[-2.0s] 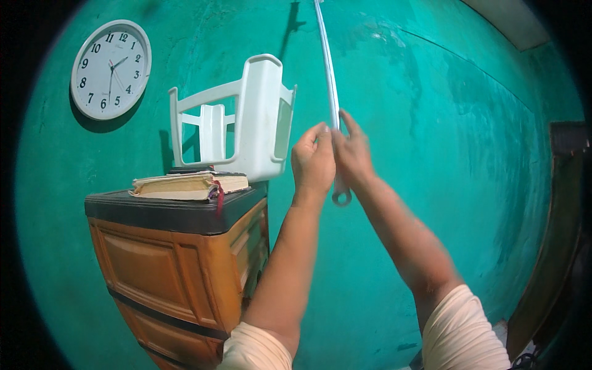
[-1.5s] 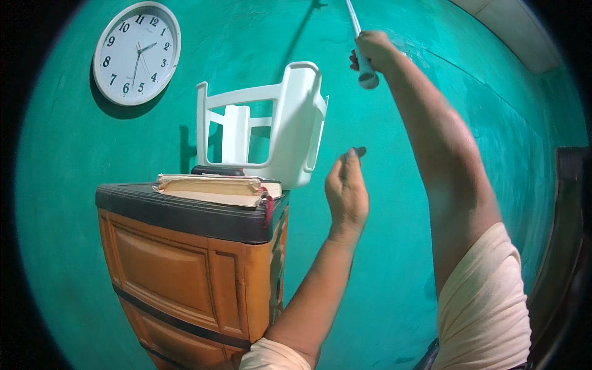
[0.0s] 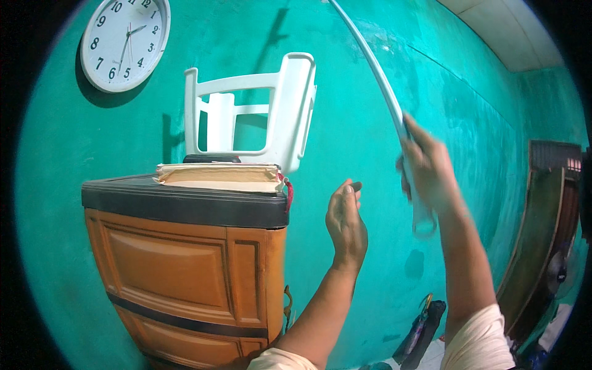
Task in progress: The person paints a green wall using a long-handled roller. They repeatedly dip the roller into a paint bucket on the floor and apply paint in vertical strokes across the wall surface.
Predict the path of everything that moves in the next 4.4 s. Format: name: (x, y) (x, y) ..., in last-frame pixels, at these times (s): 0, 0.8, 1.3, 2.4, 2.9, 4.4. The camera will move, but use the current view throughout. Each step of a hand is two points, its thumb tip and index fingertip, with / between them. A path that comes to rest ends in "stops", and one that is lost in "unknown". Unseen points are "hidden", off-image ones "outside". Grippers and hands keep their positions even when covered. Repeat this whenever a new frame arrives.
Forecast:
long white pole with orange tip and wire hook: (375, 65) (402, 103) (407, 112) (426, 136) (372, 52) (189, 239)
small dark sandpaper piece: (356, 186) (367, 195) (381, 200) hidden hidden hidden
left hand: (346, 187)/(354, 184) (355, 194)/(364, 190) (367, 199)/(374, 195) (391, 171)/(391, 168) (378, 135)/(377, 136) unknown
right hand: (407, 143)/(404, 123) (442, 214)/(443, 181) (446, 234)/(447, 197) (467, 264)/(469, 226) (396, 103)/(392, 91) (142, 226)/(186, 181)

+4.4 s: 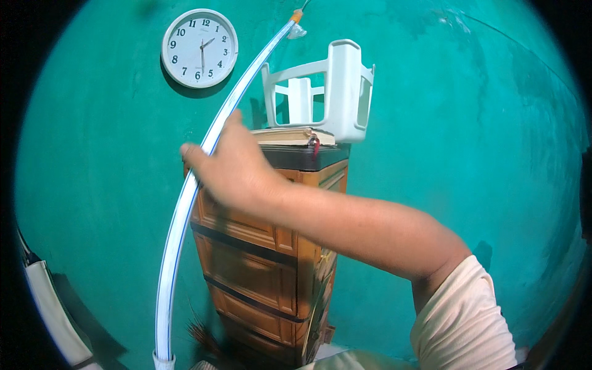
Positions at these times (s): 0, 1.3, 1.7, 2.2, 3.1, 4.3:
long white pole with orange tip and wire hook: (205, 153) (178, 66) (175, 102) (194, 67) (166, 153) (258, 61)
left hand: outside (110, 172)/(127, 204) (104, 293)/(128, 317) (122, 195)/(140, 222) outside (165, 222)/(193, 262)
right hand: (188, 148)/(215, 133) (199, 86)/(176, 68) (164, 161)/(160, 151) (192, 88)/(187, 87) (154, 271)/(159, 264) (255, 70)/(244, 71)

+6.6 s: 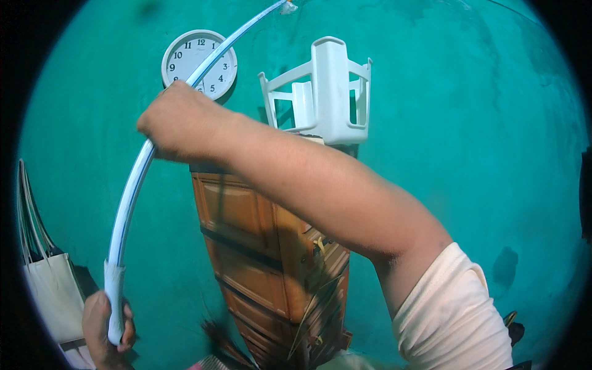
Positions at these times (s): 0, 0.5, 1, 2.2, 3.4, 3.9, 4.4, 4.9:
long white pole with orange tip and wire hook: (166, 116) (154, 147) (129, 165) (129, 168) (127, 148) (165, 81) (166, 126) (151, 126)
left hand: (95, 288)/(119, 312) (98, 358)/(115, 369) unknown
right hand: (157, 150)/(164, 140) (134, 230)/(140, 220) (107, 263)/(106, 251) (111, 276)/(111, 264) (107, 259)/(106, 243) (162, 106)/(161, 106) (148, 204)/(155, 201) (124, 221)/(134, 213)

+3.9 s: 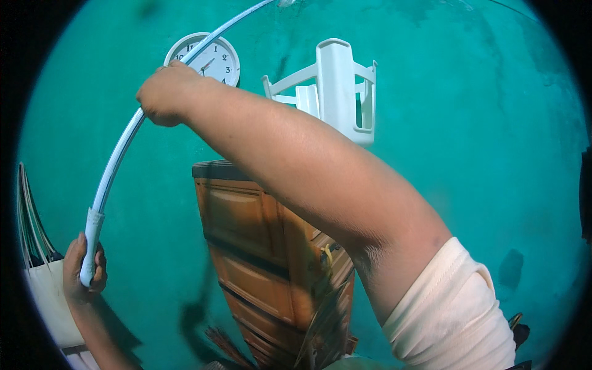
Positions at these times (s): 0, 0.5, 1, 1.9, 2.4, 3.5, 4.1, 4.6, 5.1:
long white pole with orange tip and wire hook: (162, 85) (164, 132) (148, 133) (152, 104) (207, 82) (461, 172) (450, 237) (437, 223) (425, 191)
left hand: (79, 231)/(92, 258) (93, 351)/(106, 354) (88, 292)/(105, 294) (80, 315)/(75, 300) (142, 256)/(157, 265) (413, 253)/(420, 255) (450, 286)/(456, 294) (427, 271)/(434, 283) (417, 209)/(430, 219)
right hand: (159, 112)/(158, 112) (146, 216)/(153, 213) (122, 235)/(132, 227) (125, 163)/(134, 159) (209, 82)/(202, 62) (459, 258)/(463, 240) (417, 366)/(431, 350) (404, 331)/(419, 314) (394, 334)/(417, 311)

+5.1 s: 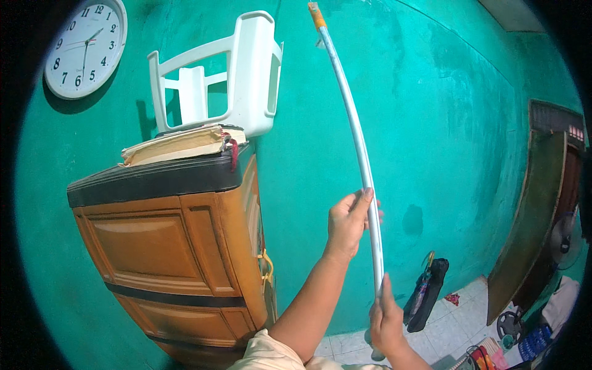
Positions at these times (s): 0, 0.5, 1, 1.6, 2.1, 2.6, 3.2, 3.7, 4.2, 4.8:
long white pole with orange tip and wire hook: (365, 171) (352, 76) (374, 195) (351, 115) (369, 179) (366, 138) (375, 161) (402, 165) (370, 97) (413, 206)
small dark sandpaper piece: hidden (332, 252) (335, 254) (338, 257) (341, 258) (344, 259) hidden hidden (326, 267) hidden
left hand: (368, 189)/(374, 196) (336, 251)/(339, 247) (337, 258)/(342, 259) (338, 253)/(343, 252) (325, 249)/(331, 249) (338, 254)/(345, 255) (319, 250)/(326, 251) (336, 257)/(345, 257) (318, 253)/(327, 254) (356, 261)/(361, 262)
right hand: (378, 303)/(389, 276) (368, 149)/(376, 127) (382, 323)/(393, 302) (366, 217)/(381, 186) (379, 311)/(393, 286) (387, 266)/(400, 236) (395, 288)/(408, 259) (420, 293)/(432, 265) (396, 182)/(403, 151) (426, 335)/(437, 315)

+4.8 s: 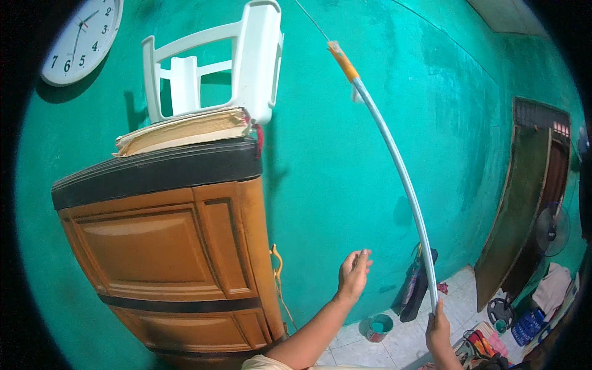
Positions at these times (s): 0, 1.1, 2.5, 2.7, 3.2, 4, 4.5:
long white pole with orange tip and wire hook: (412, 196) (418, 172) (410, 221) (394, 209) (394, 157) (402, 142) (392, 188)
left hand: (363, 251)/(367, 252) (358, 221)/(358, 223) (424, 250)/(424, 259) (409, 230)/(408, 242) (397, 136)/(399, 150) (393, 107)/(399, 123) (395, 182)/(400, 197)
right hand: (432, 319)/(441, 299) (450, 292)/(457, 268) (408, 343)/(407, 343) (396, 337)/(398, 335) (400, 262)/(406, 267) (413, 246)/(420, 251) (402, 298)/(410, 299)

